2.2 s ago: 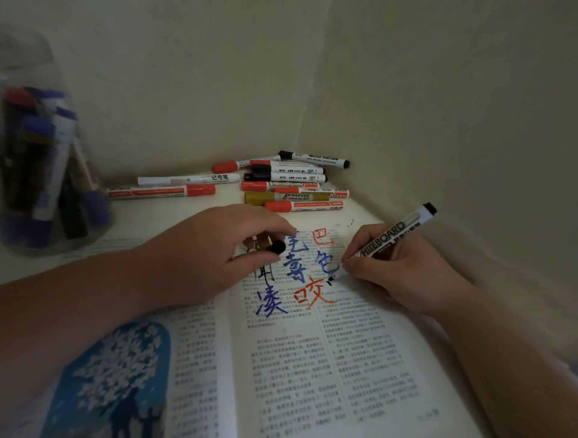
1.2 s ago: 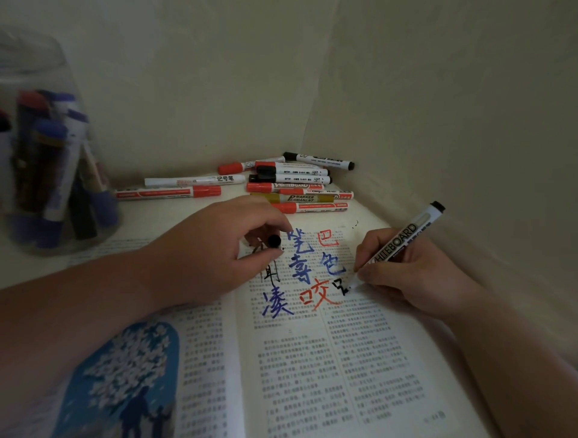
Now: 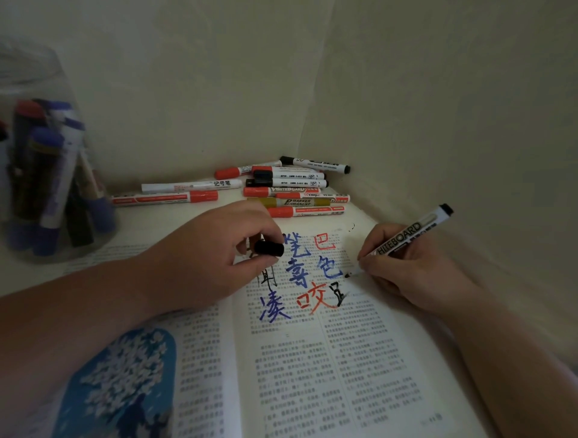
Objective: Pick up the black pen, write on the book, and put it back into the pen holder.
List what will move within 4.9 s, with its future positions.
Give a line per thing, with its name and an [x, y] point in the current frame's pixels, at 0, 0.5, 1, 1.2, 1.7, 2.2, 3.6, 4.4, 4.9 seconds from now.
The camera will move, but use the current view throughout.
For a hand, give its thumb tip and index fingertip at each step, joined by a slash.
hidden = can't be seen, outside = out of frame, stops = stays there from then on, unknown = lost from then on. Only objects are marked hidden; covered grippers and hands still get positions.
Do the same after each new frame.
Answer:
black whiteboard marker: [402, 238] [399, 241] [403, 240] [404, 238] [400, 240] [398, 240] [329, 205] [265, 224] [270, 179]
black marker cap: [269, 248] [269, 248] [268, 249] [268, 250] [267, 249] [268, 250] [252, 211] [218, 205] [219, 178]
left hand: [276, 255]/[284, 244] [280, 258]/[283, 246] [281, 259]/[282, 247] [280, 260]/[283, 247] [279, 259]/[281, 248] [281, 259]/[282, 247] [271, 209]/[276, 215] [211, 171]/[231, 173] [214, 161]/[209, 159]
right hand: [355, 262]/[364, 263] [358, 265]/[368, 267] [369, 274]/[372, 274] [365, 269]/[367, 266] [356, 272]/[363, 269] [369, 276]/[378, 276] [290, 208]/[286, 193] [266, 220]/[278, 231] [315, 171]/[317, 163]

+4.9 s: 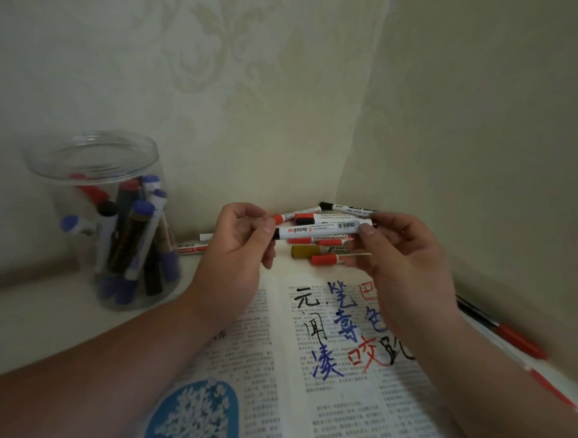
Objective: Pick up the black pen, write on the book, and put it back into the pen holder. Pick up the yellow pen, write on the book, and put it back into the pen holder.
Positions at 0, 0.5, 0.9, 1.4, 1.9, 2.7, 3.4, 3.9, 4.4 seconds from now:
black whiteboard marker: [316, 230] [195, 84] [120, 181] [137, 198] stops
black marker cap: [274, 234] [125, 125] [100, 204] hidden hidden hidden hidden hidden hidden
yellow double-ended marker: [330, 251] [330, 251] [330, 251] [330, 251] [330, 251] [331, 257] [327, 249] [329, 247] [412, 213]
large yellow marker cap: [305, 251] [305, 251] [305, 251] [305, 251] [305, 251] [310, 258] hidden hidden [284, 251]
small yellow marker cap: hidden hidden hidden hidden hidden hidden [363, 233] [368, 224] [454, 195]
left hand: [269, 219]/[265, 216] [247, 222]/[260, 229] [259, 224]/[266, 239] [262, 225]/[273, 238] [271, 233]/[285, 244] [292, 243]/[291, 240] [315, 265]/[321, 254] [328, 265]/[330, 255] [293, 257]/[303, 238]
right hand: [363, 227]/[365, 219] [252, 43]/[259, 21] [117, 131]/[111, 138] [322, 207]/[317, 209] [320, 262]/[315, 239] [320, 259]/[314, 248] [340, 253]/[339, 242] [324, 233]/[326, 245] [370, 200]/[375, 228]

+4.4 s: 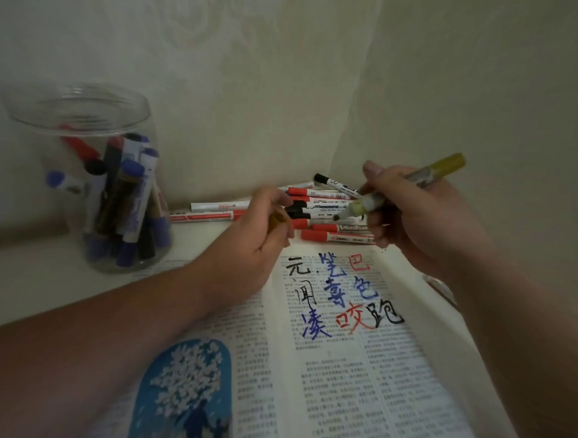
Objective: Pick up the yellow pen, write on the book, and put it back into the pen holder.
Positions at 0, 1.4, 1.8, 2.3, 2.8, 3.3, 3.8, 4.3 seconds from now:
yellow double-ended marker: [405, 185] [379, 318] [392, 312] [395, 316] [388, 328] [425, 256] [390, 213] [362, 231]
large yellow marker cap: [278, 219] [306, 265] [306, 266] [306, 267] [306, 267] [310, 261] [307, 250] [306, 247]
small yellow marker cap: [448, 165] [416, 293] [426, 284] [428, 285] [427, 298] [471, 229] [430, 193] [412, 219]
left hand: [287, 225]/[297, 206] [318, 274]/[322, 249] [317, 275]/[322, 253] [317, 274]/[322, 254] [320, 275]/[322, 253] [322, 272]/[331, 237] [316, 264]/[321, 240] [321, 252]/[327, 245]
right hand: [366, 168]/[369, 197] [336, 340]/[338, 341] [339, 335]/[350, 336] [353, 344]/[357, 343] [344, 358]/[345, 354] [377, 291]/[380, 272] [350, 219]/[357, 227] [338, 238]/[331, 231]

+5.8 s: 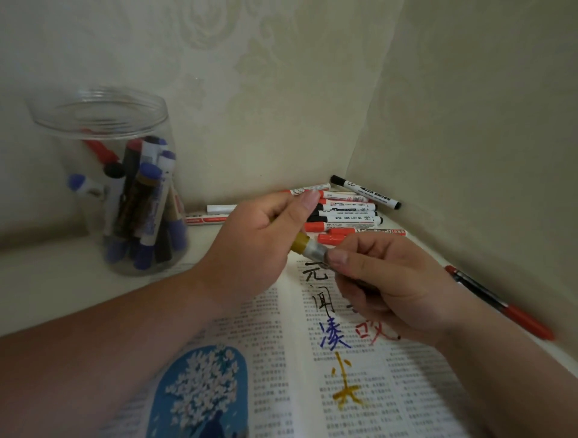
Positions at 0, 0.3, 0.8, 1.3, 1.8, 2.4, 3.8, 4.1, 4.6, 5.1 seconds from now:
yellow double-ended marker: [327, 256] [344, 254] [368, 254] [376, 250] [410, 231] [451, 306] [440, 318] [442, 314] stops
large yellow marker cap: [300, 242] [333, 208] [418, 239] [429, 235] [454, 220] [490, 277] [482, 289] stops
small yellow marker cap: hidden [355, 308] [332, 280] [313, 257] [298, 238] [313, 276] [335, 316] [328, 321] [327, 317] [331, 294]
left hand: [315, 188]/[310, 235] [334, 192]/[319, 208] [354, 272]/[357, 270] [364, 267]/[363, 264] [301, 243]/[322, 223] [337, 290]/[343, 256] [348, 326]/[347, 304] [334, 320]/[347, 306] [340, 320]/[332, 311] [340, 300]/[343, 286]
right hand: [332, 261]/[345, 274] [327, 267]/[342, 274] [340, 253]/[359, 257] [347, 246]/[369, 254] [383, 230]/[389, 233] [403, 334]/[408, 330] [393, 348]/[393, 339] [391, 338]/[389, 330] [383, 336]/[390, 329] [386, 338]/[393, 331]

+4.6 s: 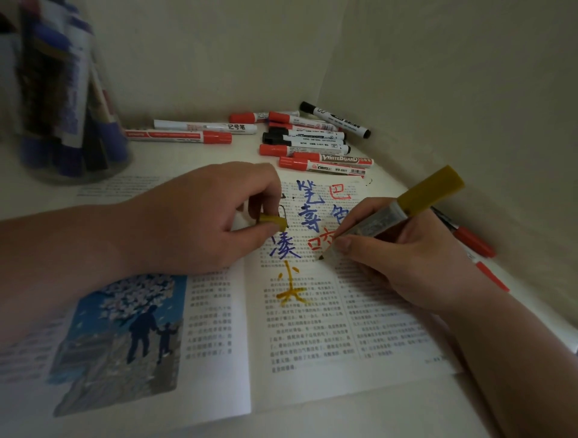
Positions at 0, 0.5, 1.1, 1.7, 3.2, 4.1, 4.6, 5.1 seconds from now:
yellow double-ended marker: [388, 215] [390, 216] [381, 224] [384, 222] [390, 222] [393, 151] [341, 135] [324, 146]
large yellow marker cap: [431, 191] [432, 191] [418, 193] [424, 194] [428, 189] [449, 118] [391, 110] [375, 131]
small yellow marker cap: [273, 222] [278, 199] [268, 206] [272, 200] [273, 206] [260, 179] [255, 153] [249, 149]
left hand: [287, 225]/[278, 216] [286, 204]/[291, 193] [274, 213]/[286, 192] [278, 209]/[287, 192] [282, 209]/[257, 211] [276, 197]/[258, 173] [268, 162]/[265, 137] [266, 162]/[268, 136]
right hand: [330, 242]/[338, 236] [333, 246]/[341, 239] [327, 257]/[339, 253] [334, 249]/[336, 245] [337, 252]/[345, 245] [332, 182]/[340, 170] [312, 131]/[315, 131] [287, 141]/[289, 130]

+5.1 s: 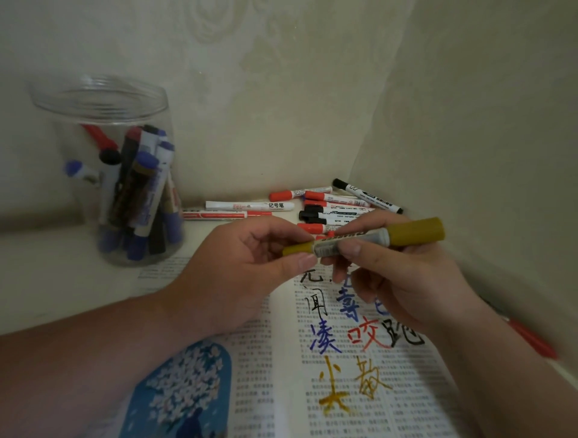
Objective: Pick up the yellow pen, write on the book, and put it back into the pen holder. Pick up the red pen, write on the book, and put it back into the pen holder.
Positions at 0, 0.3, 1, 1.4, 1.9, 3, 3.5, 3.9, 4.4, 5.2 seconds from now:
yellow double-ended marker: [364, 239] [356, 242] [294, 248] [296, 247] [314, 212] [125, 128] [135, 165] stops
large yellow marker cap: [415, 232] [405, 241] [340, 262] [348, 235] [359, 203] [124, 98] [137, 153] stops
small yellow marker cap: [298, 250] [295, 245] [247, 231] [256, 225] [266, 220] hidden hidden hidden hidden hidden
red-capped white marker: [351, 247] [351, 247] [351, 247] [351, 247] [351, 247] [351, 247] [351, 247] [346, 249] [318, 243] [332, 234]
left hand: [313, 264]/[315, 238] [300, 231]/[309, 243] [243, 190]/[264, 219] [252, 196]/[263, 233] [263, 198]/[267, 213] [248, 213]/[252, 222] [257, 221]/[259, 226] [269, 229]/[274, 238] [288, 228]/[295, 224] [324, 251]/[340, 245]
right hand: [335, 247]/[335, 234] [340, 254]/[320, 228] [307, 265]/[305, 247] [319, 242]/[339, 262] [362, 204]/[362, 182] [102, 57]/[101, 96] [324, 200]/[315, 195] [346, 253]/[328, 240] [323, 270]/[310, 221] [324, 228]/[320, 240]

